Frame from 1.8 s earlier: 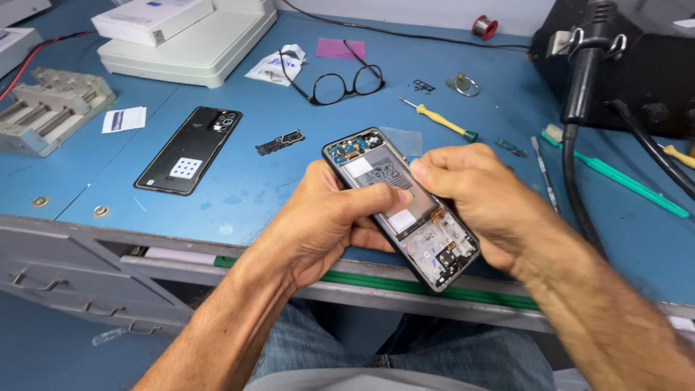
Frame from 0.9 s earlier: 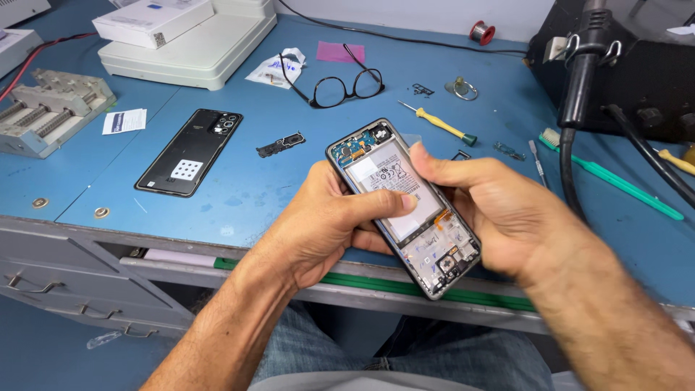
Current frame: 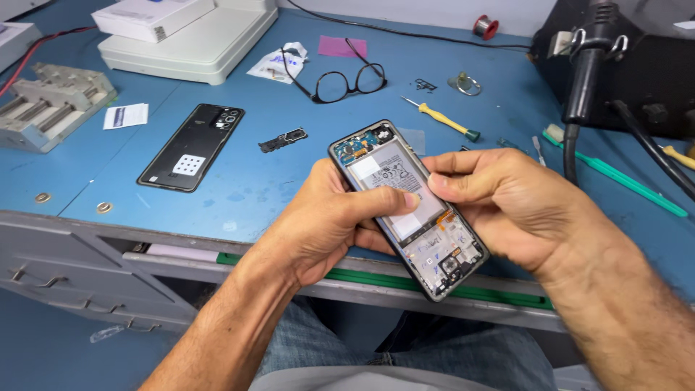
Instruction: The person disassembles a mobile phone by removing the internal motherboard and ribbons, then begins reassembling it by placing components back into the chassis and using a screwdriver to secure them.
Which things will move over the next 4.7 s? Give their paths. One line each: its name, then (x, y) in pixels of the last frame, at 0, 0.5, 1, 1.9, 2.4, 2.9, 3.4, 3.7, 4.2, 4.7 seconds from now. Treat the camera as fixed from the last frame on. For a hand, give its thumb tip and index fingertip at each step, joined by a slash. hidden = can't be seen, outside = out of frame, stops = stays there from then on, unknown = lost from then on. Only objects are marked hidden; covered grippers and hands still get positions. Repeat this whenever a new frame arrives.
opened phone chassis with battery: (408, 210) (416, 210) (415, 213) (401, 214) (409, 223) (410, 220) (414, 228) stops
left hand: (409, 199)/(417, 178) (411, 196)/(420, 182) (411, 197)/(424, 182) (408, 194)/(414, 181) (416, 204)/(423, 190) (413, 197)/(419, 184) (417, 205)/(425, 190) (426, 213)/(430, 201) stops
right hand: (442, 178)/(418, 175) (436, 169)/(392, 166) (438, 154)/(398, 167) (429, 186)/(407, 127) (430, 188)/(400, 126) (439, 167)/(402, 129) (408, 142)/(367, 123) (435, 174)/(409, 148) (436, 175)/(411, 150) (445, 191)/(414, 143)

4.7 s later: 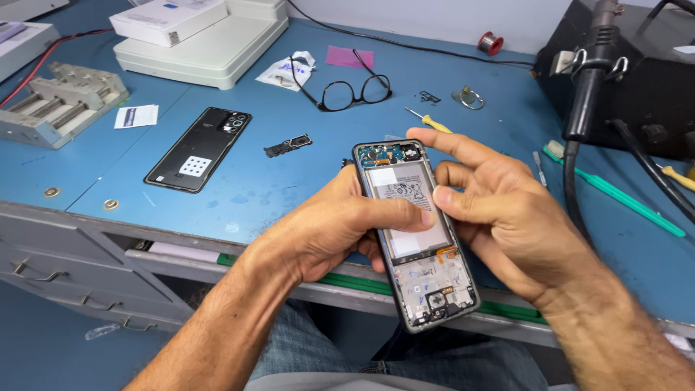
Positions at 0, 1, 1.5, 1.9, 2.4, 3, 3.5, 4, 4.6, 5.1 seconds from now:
opened phone chassis with battery: (416, 235) (417, 230) (420, 238) (422, 238) (421, 240) (421, 241) (418, 237) (422, 241) (423, 242) (425, 249)
left hand: (428, 214)/(432, 207) (421, 209)/(431, 199) (428, 218)/(438, 184) (431, 221)/(436, 211) (429, 224)/(435, 212) (432, 227)/(437, 215) (429, 218)/(436, 207) (430, 225)/(436, 213) (432, 229)/(436, 221) (435, 235)/(439, 224)
right hand: (447, 195)/(418, 148) (434, 148)/(395, 127) (421, 128)/(392, 134) (433, 159)/(411, 152) (450, 175)/(426, 158) (449, 178)/(424, 158) (444, 177)/(419, 153) (453, 176)/(421, 144) (455, 178)/(423, 145) (450, 120)/(417, 151)

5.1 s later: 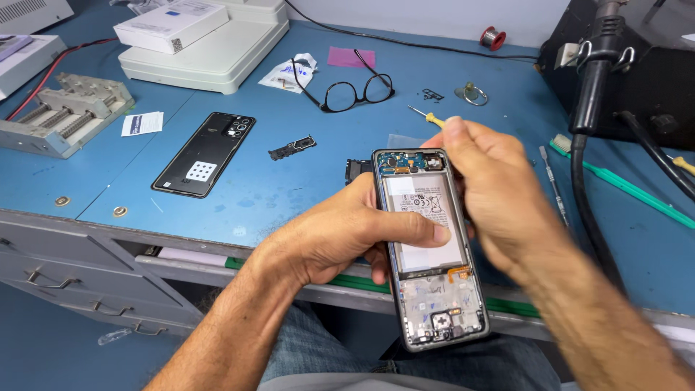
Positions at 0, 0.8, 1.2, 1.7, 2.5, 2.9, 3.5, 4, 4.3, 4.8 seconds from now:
opened phone chassis with battery: (430, 249) (433, 253) (435, 259) (429, 259) (423, 271) (421, 266) (424, 265) (429, 262) stops
left hand: (440, 235)/(443, 224) (439, 241)/(454, 221) (440, 251)/(446, 238) (437, 250)/(439, 246) (436, 265)/(441, 249) (429, 255)/(436, 244) (434, 254)/(435, 247) (441, 253)/(438, 246) (436, 248)/(435, 241) (437, 249)/(438, 237)
right hand: (451, 119)/(419, 151) (479, 154)/(437, 163) (455, 147)/(429, 161) (515, 180)/(503, 188) (475, 175)/(461, 178) (496, 173)/(481, 198) (472, 155)/(445, 172) (461, 165)/(441, 172) (462, 188)/(434, 167) (481, 150)/(439, 160)

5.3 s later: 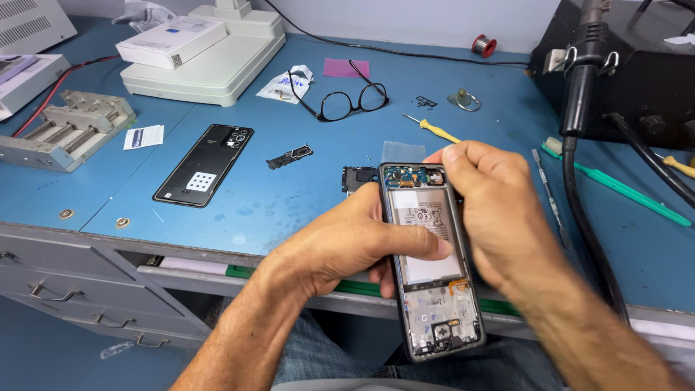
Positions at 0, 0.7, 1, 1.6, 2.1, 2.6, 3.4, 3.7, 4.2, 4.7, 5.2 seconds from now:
opened phone chassis with battery: (430, 261) (434, 262) (432, 264) (434, 262) (412, 269) (377, 262) (381, 267) (378, 264) (384, 269) stops
left hand: (439, 249)/(438, 240) (443, 250)/(443, 237) (443, 253)/(440, 242) (443, 251)/(439, 241) (432, 240)/(429, 248) (411, 237)/(418, 238) (409, 234)/(419, 239) (408, 232)/(417, 235) (411, 237)/(424, 240) (415, 242)/(417, 249) (415, 243)/(405, 251)
right hand: (443, 141)/(419, 161) (465, 125)/(438, 156) (466, 184)/(443, 173) (467, 176)/(444, 169) (485, 156)/(472, 189) (487, 212)/(465, 195) (440, 145)/(431, 203) (456, 193)/(430, 198) (467, 152)/(426, 202) (441, 184)/(451, 222) (443, 190)/(442, 222)

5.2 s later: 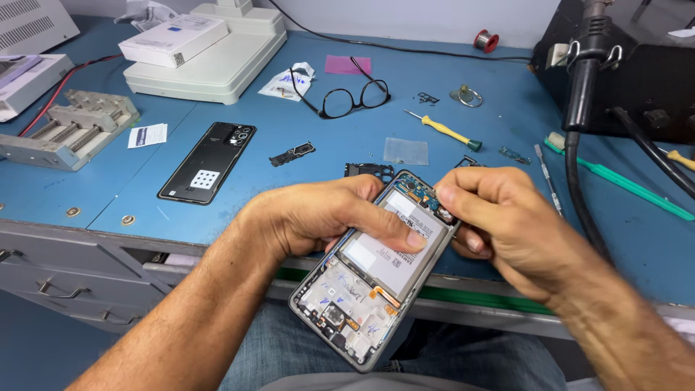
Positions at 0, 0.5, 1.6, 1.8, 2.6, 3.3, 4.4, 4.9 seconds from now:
opened phone chassis with battery: (377, 269) (375, 263) (368, 258) (364, 266) (367, 264) (374, 261) (380, 283) (382, 281)
left hand: (411, 239)/(402, 248) (406, 229)/(410, 235) (401, 234)/(411, 238) (401, 242)/(406, 235) (401, 238)/(405, 246) (409, 231)/(407, 243) (418, 256)/(405, 258) (418, 251)/(415, 259)
right hand: (439, 186)/(439, 219) (452, 189)/(425, 201) (471, 229)/(439, 181) (454, 228)/(419, 175) (456, 218)/(419, 183) (459, 206)/(421, 179) (422, 171)/(412, 203) (448, 207)/(415, 193)

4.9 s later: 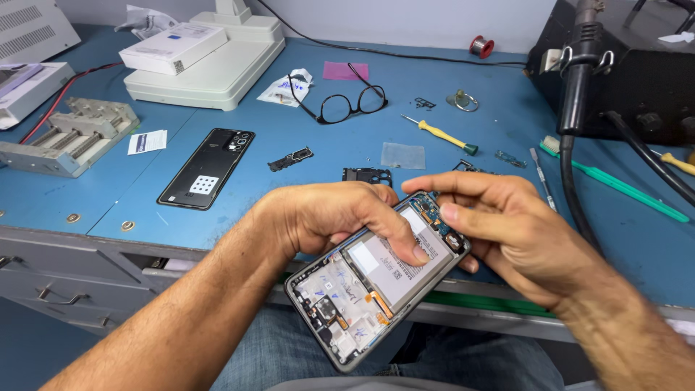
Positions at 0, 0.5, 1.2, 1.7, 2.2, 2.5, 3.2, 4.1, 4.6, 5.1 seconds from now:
opened phone chassis with battery: (378, 280) (380, 278) (377, 289) (383, 294) (375, 279) (368, 274) (385, 191) (344, 216) (291, 176) (314, 187)
motherboard with orange ribbon cables: (491, 180) (491, 180) (491, 180) (491, 180) (491, 180) (491, 180) (491, 180) (491, 180) (483, 186) (565, 106)
left hand: (413, 250)/(411, 258) (419, 254)/(408, 261) (415, 266)/(407, 274) (424, 281)/(420, 282) (418, 258)/(406, 259) (405, 245)/(396, 251) (378, 148)/(391, 178) (310, 228)/(330, 218) (297, 177)/(307, 160) (302, 176)/(308, 157)
right hand: (442, 206)/(410, 192) (449, 164)/(426, 196) (447, 162)/(448, 194) (459, 213)/(435, 216) (482, 245)/(451, 221) (497, 248)/(474, 230) (487, 157)/(450, 186) (481, 84)/(475, 74) (499, 192)/(511, 173) (574, 111)/(576, 86)

